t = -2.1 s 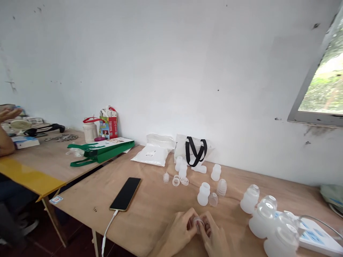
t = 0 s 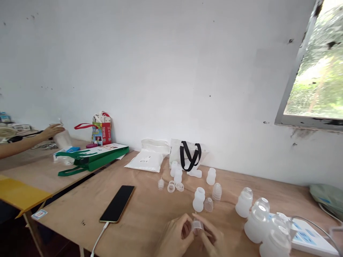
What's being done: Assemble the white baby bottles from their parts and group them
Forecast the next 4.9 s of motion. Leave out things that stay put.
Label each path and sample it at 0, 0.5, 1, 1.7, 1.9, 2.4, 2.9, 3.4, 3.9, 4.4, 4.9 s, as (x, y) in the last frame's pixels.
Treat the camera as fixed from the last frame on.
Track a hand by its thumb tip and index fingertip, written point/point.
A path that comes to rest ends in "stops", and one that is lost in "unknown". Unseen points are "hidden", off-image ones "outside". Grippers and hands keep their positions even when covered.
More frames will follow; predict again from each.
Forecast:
white baby bottle body: (199, 200) (199, 201) (202, 202) (186, 217) (181, 213) (180, 215) (184, 216) (188, 217) (186, 220) (188, 220) (189, 218)
screw collar with nipple: (197, 226) (220, 203) (223, 209) (199, 218) (196, 216) (199, 224) (202, 224) (207, 221) (204, 228) (206, 226) (207, 220)
left hand: (195, 232)/(192, 233) (202, 210)/(194, 189) (206, 216)/(201, 200) (186, 216)/(182, 215) (183, 207)/(181, 208) (186, 212)/(179, 205) (187, 211)/(180, 208) (188, 209)/(182, 211) (191, 215)/(183, 214) (194, 220)/(185, 215) (194, 226)/(186, 211)
right hand: (198, 228)/(192, 218) (221, 207)/(221, 195) (227, 214)/(224, 203) (205, 221)/(201, 213) (202, 221)/(199, 213) (204, 225)/(201, 221) (209, 228)/(206, 223) (207, 231)/(205, 211) (204, 230)/(199, 228) (208, 228)/(204, 221) (203, 228)/(201, 211)

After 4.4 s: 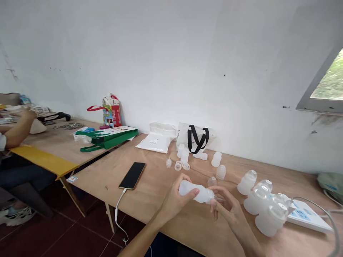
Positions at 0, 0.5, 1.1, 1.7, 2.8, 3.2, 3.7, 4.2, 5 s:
white baby bottle body: (193, 191) (194, 190) (194, 194) (194, 196) (194, 196) (191, 181) (190, 184) (192, 193) (194, 193)
screw collar with nipple: (210, 196) (210, 192) (196, 184) (197, 187) (197, 187) (204, 182) (206, 192) (208, 198) (196, 187)
clear dome cap: (212, 182) (212, 182) (212, 182) (212, 182) (213, 196) (224, 186) (214, 196) (216, 200) (197, 183)
left hand: (199, 191)/(190, 187) (198, 196)/(191, 185) (198, 201)/(196, 191) (195, 209)/(194, 188) (197, 211)/(196, 189) (191, 187)/(188, 176) (187, 182)/(186, 175) (197, 196)/(188, 188) (198, 205)/(194, 195)
right hand: (211, 198)/(207, 194) (206, 198)/(204, 186) (199, 197)/(201, 182) (195, 203)/(196, 197) (214, 197)/(211, 199) (229, 187)/(227, 184) (213, 197)/(212, 192) (213, 206)/(209, 193) (203, 198)/(201, 183)

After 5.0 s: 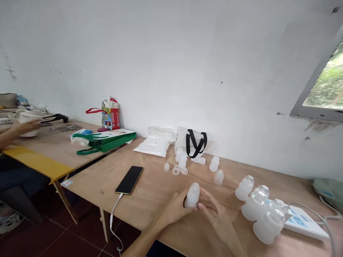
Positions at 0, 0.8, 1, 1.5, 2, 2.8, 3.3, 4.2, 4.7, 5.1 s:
white baby bottle body: (192, 198) (194, 200) (194, 200) (219, 200) (238, 196) stops
screw collar with nipple: (194, 192) (196, 193) (197, 193) (222, 193) (241, 189) (244, 190) stops
clear dome cap: (195, 188) (197, 187) (198, 188) (225, 190) (243, 184) (246, 185) stops
left hand: (196, 210)/(192, 200) (197, 214)/(193, 197) (199, 214)/(195, 197) (200, 221)/(197, 201) unknown
right hand: (200, 203)/(199, 188) (197, 211)/(197, 194) (199, 207)/(207, 186) (222, 195)/(223, 185) (238, 187)/(234, 182) (196, 211)/(191, 201) (195, 211)/(192, 200) (195, 212)/(192, 200) (211, 214)/(208, 219) (219, 218)/(219, 223)

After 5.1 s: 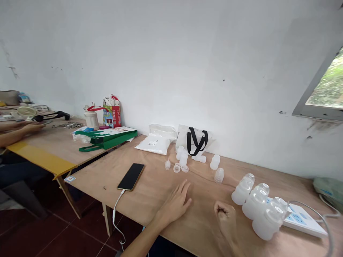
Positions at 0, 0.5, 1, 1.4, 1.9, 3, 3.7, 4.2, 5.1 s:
white screw ring: (185, 168) (185, 168) (186, 170) (188, 175) (189, 187) stops
clear silicone nipple: (168, 164) (168, 164) (168, 164) (168, 164) (168, 164) (167, 164) (181, 187) (180, 185) (167, 163)
left hand: (189, 200)/(189, 184) (186, 177)/(187, 169) (188, 179)/(190, 172) (192, 183)/(192, 181) (185, 198)/(192, 197) (168, 165)/(167, 161) (184, 192)/(182, 188) (180, 188)/(181, 186) (167, 166)/(166, 161)
right hand: (219, 215)/(219, 219) (207, 213)/(201, 215) (205, 212)/(199, 216) (205, 213)/(199, 216) (206, 211)/(200, 215) (207, 211)/(199, 216) (208, 215)/(199, 218) stops

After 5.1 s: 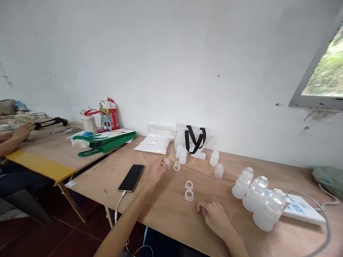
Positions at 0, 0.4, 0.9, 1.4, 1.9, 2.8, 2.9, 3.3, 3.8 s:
clear silicone nipple: (166, 162) (168, 162) (167, 162) (169, 162) (180, 183) stops
clear silicone nipple: (167, 166) (168, 165) (167, 165) (169, 165) (180, 185) (178, 192) stops
left hand: (166, 165)/(165, 161) (168, 166)/(169, 161) (167, 167)/(168, 162) (171, 167)/(170, 162) (181, 180)/(182, 180) (180, 196)/(183, 190) (180, 198)/(183, 188) (173, 187)/(181, 181) (184, 158)/(183, 150)
right hand: (208, 210)/(199, 214) (208, 210)/(198, 213) (208, 210)/(199, 214) (208, 210)/(199, 213) (208, 210)/(199, 213) (208, 210)/(199, 214) (208, 211)/(199, 213) (210, 199)/(202, 195) (215, 171)/(226, 163)

